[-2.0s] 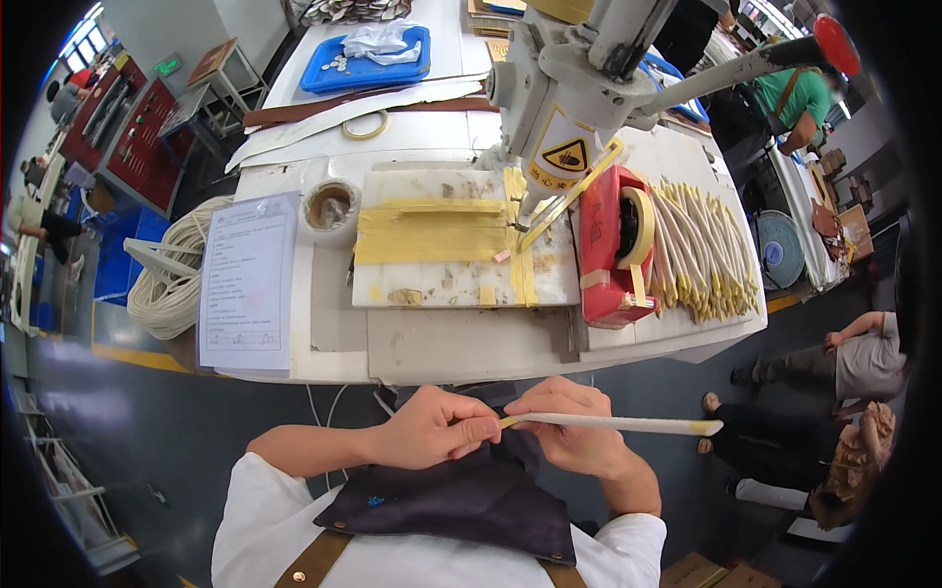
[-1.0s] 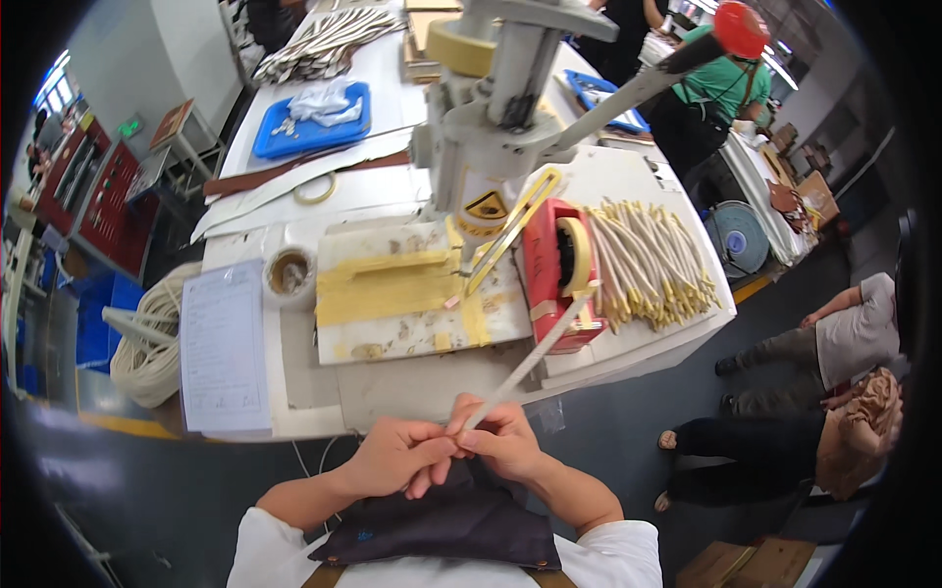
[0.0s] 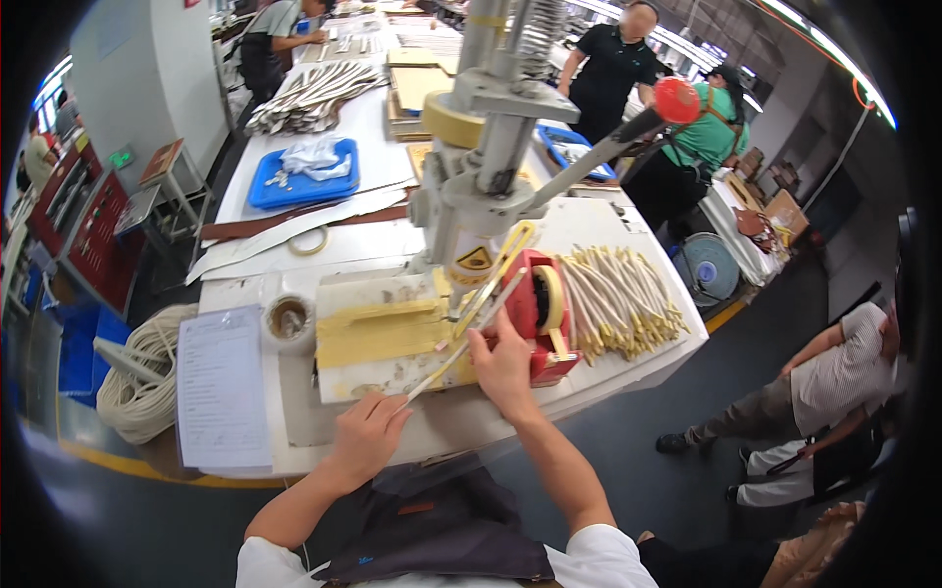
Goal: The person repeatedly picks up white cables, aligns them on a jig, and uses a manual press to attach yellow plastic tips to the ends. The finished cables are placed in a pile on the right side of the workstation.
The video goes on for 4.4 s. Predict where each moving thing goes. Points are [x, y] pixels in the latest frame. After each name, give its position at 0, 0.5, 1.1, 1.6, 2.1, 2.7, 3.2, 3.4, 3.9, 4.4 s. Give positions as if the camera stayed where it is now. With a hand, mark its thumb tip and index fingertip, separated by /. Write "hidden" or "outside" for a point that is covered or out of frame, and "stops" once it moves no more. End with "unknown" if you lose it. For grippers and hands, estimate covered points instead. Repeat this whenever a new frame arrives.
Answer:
short white cord piece with yellow tips: [489, 315] [483, 297] [483, 288] [486, 283] [451, 330] [450, 331] [450, 330] [449, 331] [451, 330] [483, 289]
long white cord: [412, 394] [417, 374] [414, 359] [418, 355] [372, 446] [376, 445] [378, 442] stops
left hand: [406, 413]/[405, 402] [407, 392]/[406, 385] [407, 381]/[409, 370] [404, 378]/[414, 358] [410, 368]/[424, 347] [418, 368]/[432, 349] stops
right hand: [471, 332]/[495, 299] [473, 322]/[492, 292] [471, 306]/[480, 290] [473, 300]/[475, 298] [471, 302]/[475, 296] [471, 306]/[477, 299] [471, 308]/[475, 295] [470, 306]/[475, 299] [469, 302]/[476, 295] [489, 323]/[488, 298]

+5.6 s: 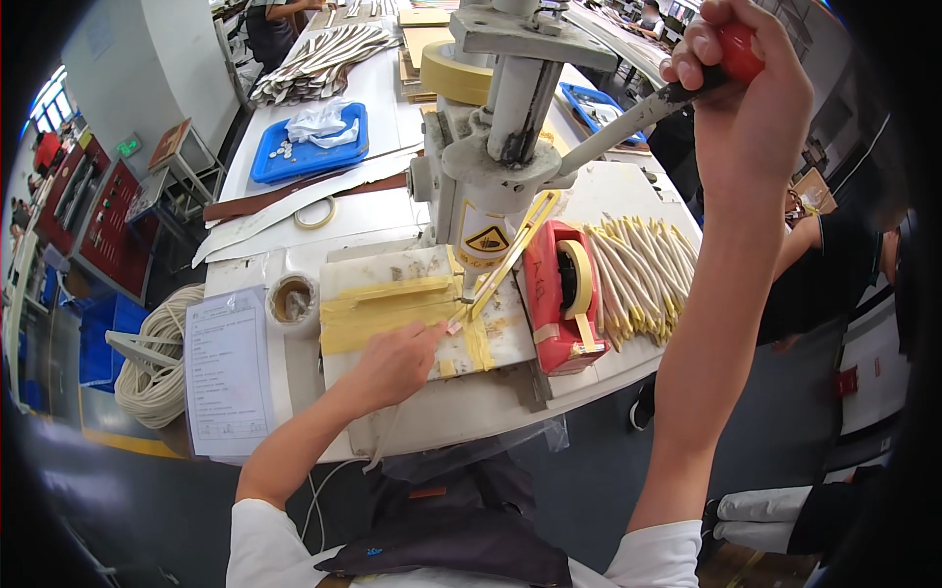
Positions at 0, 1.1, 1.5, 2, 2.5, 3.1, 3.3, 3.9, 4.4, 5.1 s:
short white cord piece with yellow tips: [503, 265] [514, 258] [514, 258] [508, 245] [501, 281] [679, 263] [676, 269] hidden hidden hidden
long white cord: [389, 425] [429, 325] [382, 344] [378, 349] [383, 364] [368, 387] [363, 407] [435, 445] [418, 464] [387, 358]
press lever with red knob: [651, 110] [649, 136] [644, 110] stops
left hand: [428, 349]/[443, 327] [423, 344]/[427, 311] [380, 365]/[379, 339] [380, 368]/[378, 343] [386, 380]/[382, 356] [356, 402]/[364, 382] [359, 421]/[360, 398] [412, 461]/[413, 452] [399, 479]/[395, 465] [323, 372]/[319, 365]
right hand: outside/[725, 6] [762, 55]/[715, 53] [524, 324]/[529, 302] [476, 313]/[474, 291] [487, 349]/[487, 340] [691, 285]/[692, 276] [690, 286]/[693, 274] [449, 446]/[436, 431] [450, 450]/[440, 445] [459, 352]/[460, 343]

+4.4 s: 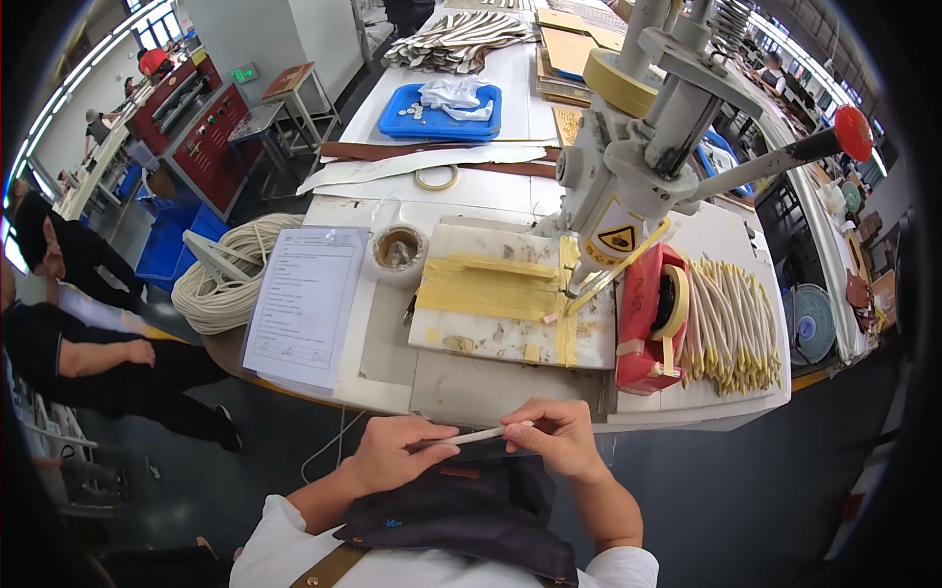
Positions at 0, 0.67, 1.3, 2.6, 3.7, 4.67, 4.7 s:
long white cord: [474, 437] [476, 329] [477, 326] [481, 329] [496, 381] [606, 380] [604, 379]
strip of yellow tape: hidden hidden hidden hidden [683, 351] [559, 436] [546, 433]
left hand: [448, 446]/[450, 431] [409, 324]/[406, 316] [406, 323]/[408, 315] [405, 322]/[407, 317] [422, 402]/[430, 409] [506, 396]/[515, 397] [509, 397]/[517, 396]
right hand: [510, 431]/[502, 424] [545, 343]/[549, 334] [547, 344]/[550, 334] [550, 349]/[555, 327] [688, 364]/[676, 371] [585, 431]/[584, 436] [555, 431]/[556, 436]

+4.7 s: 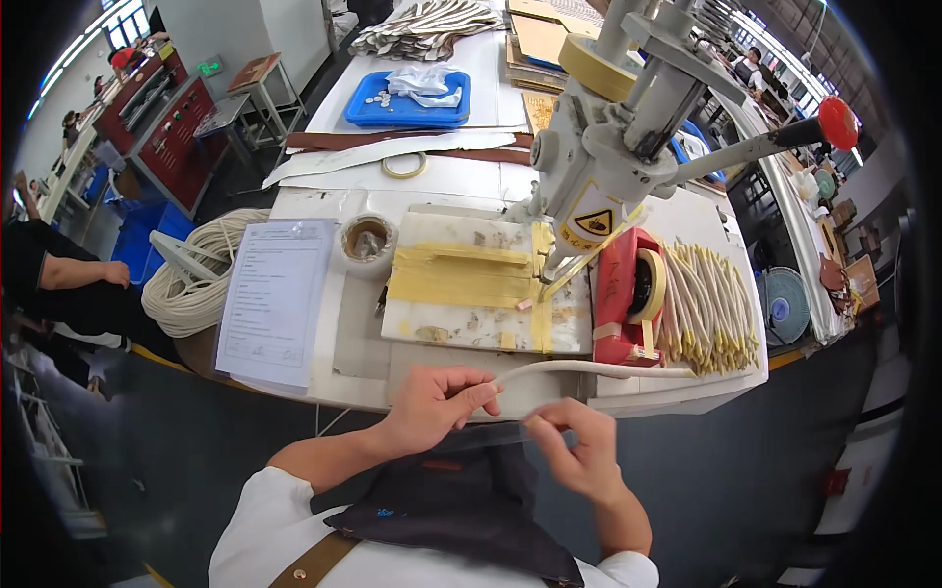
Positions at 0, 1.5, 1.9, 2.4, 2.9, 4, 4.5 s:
long white cord: [586, 366] [572, 415] [603, 402] [607, 439] [546, 419] [601, 451] [619, 435]
strip of yellow tape: [530, 422] hidden [516, 443] [514, 427] [500, 434] [519, 442] [531, 448]
left hand: [490, 387]/[498, 386] [520, 438]/[514, 425] [504, 454]/[501, 458] [504, 451]/[502, 435] [471, 442]/[482, 421] [511, 446]/[501, 463] [522, 464]/[514, 460]
right hand: [539, 420]/[540, 424] [533, 424]/[536, 401] [522, 421]/[516, 417] [517, 436]/[544, 372] [504, 446]/[496, 417] [527, 439]/[523, 433] [528, 419]/[525, 402]

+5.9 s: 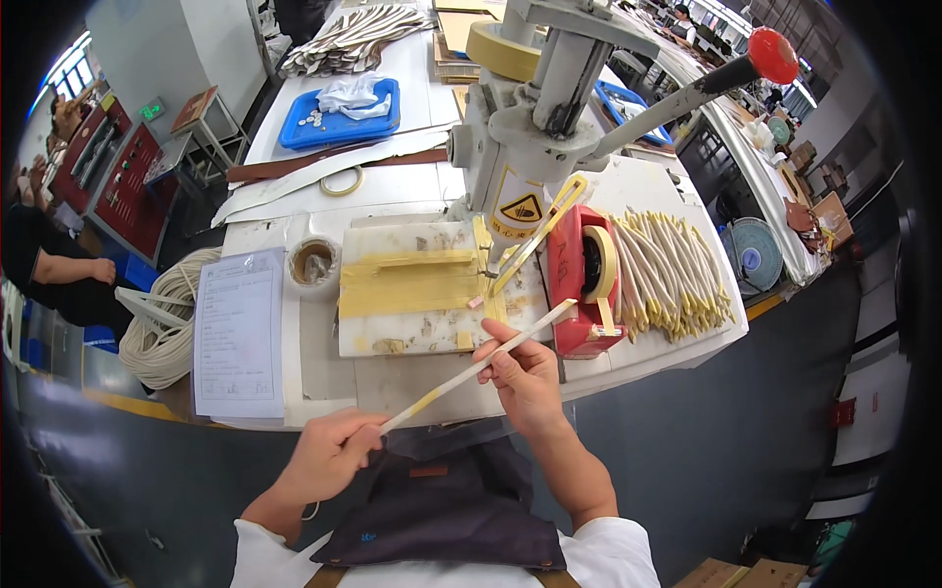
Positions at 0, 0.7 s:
long white cord: [474, 369] [488, 285]
strip of yellow tape: [424, 401] [466, 298]
left hand: [373, 427]/[389, 422] [405, 334]/[404, 327]
right hand: [497, 355]/[482, 324] [513, 269]/[550, 233]

